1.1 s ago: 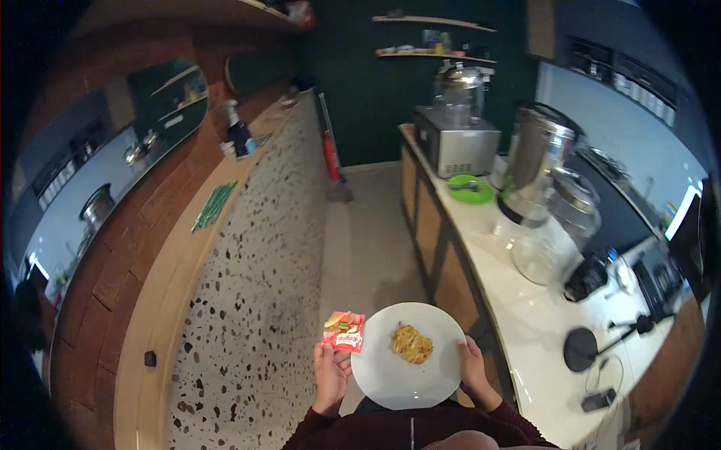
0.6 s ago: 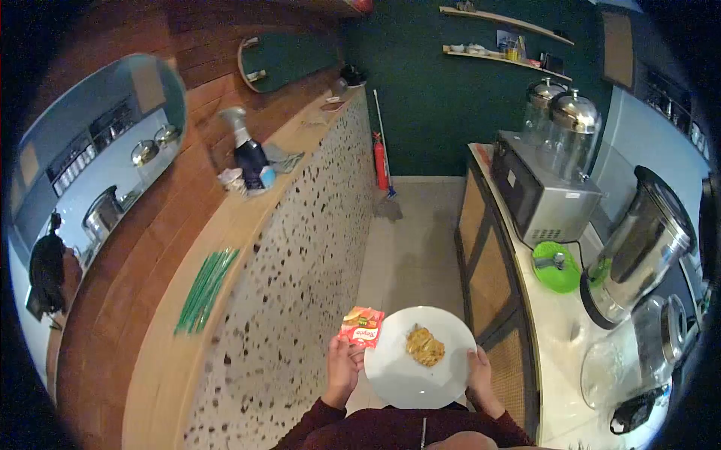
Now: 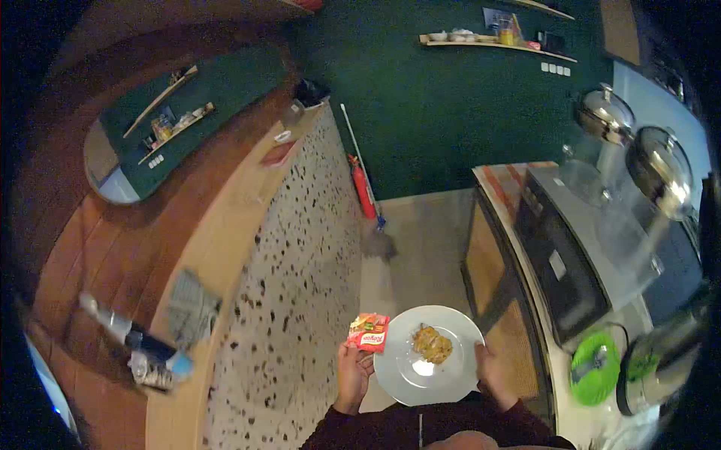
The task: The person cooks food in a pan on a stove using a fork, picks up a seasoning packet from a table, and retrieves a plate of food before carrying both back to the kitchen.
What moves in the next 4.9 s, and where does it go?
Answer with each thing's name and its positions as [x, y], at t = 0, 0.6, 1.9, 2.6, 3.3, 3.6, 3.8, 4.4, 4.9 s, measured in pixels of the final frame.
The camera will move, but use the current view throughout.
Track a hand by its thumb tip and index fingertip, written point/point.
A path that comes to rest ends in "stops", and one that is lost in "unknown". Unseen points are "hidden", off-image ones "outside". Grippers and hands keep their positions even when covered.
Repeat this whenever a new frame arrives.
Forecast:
white plate with food: [429, 354] [388, 229] [449, 136] [432, 151] [421, 180] [420, 195] [422, 201] [429, 190] [420, 183]
red seasoning packet: [368, 332] [350, 203] [442, 120] [433, 129] [433, 159] [440, 183] [442, 188] [449, 181] [437, 176]
left hand: [352, 342]/[358, 339] [339, 207]/[343, 208] [435, 116]/[437, 119] [426, 125]/[429, 128] [428, 154]/[432, 158] [441, 177]/[442, 180] [444, 184]/[445, 187] [451, 176]/[452, 179] [444, 172]/[443, 175]
right hand: [478, 344]/[473, 343] [418, 222]/[416, 224] [464, 139]/[465, 142] [438, 159]/[442, 161] [415, 188]/[419, 192] [407, 198]/[410, 203] [407, 203]/[410, 207] [413, 194]/[416, 199] [404, 182]/[406, 185]

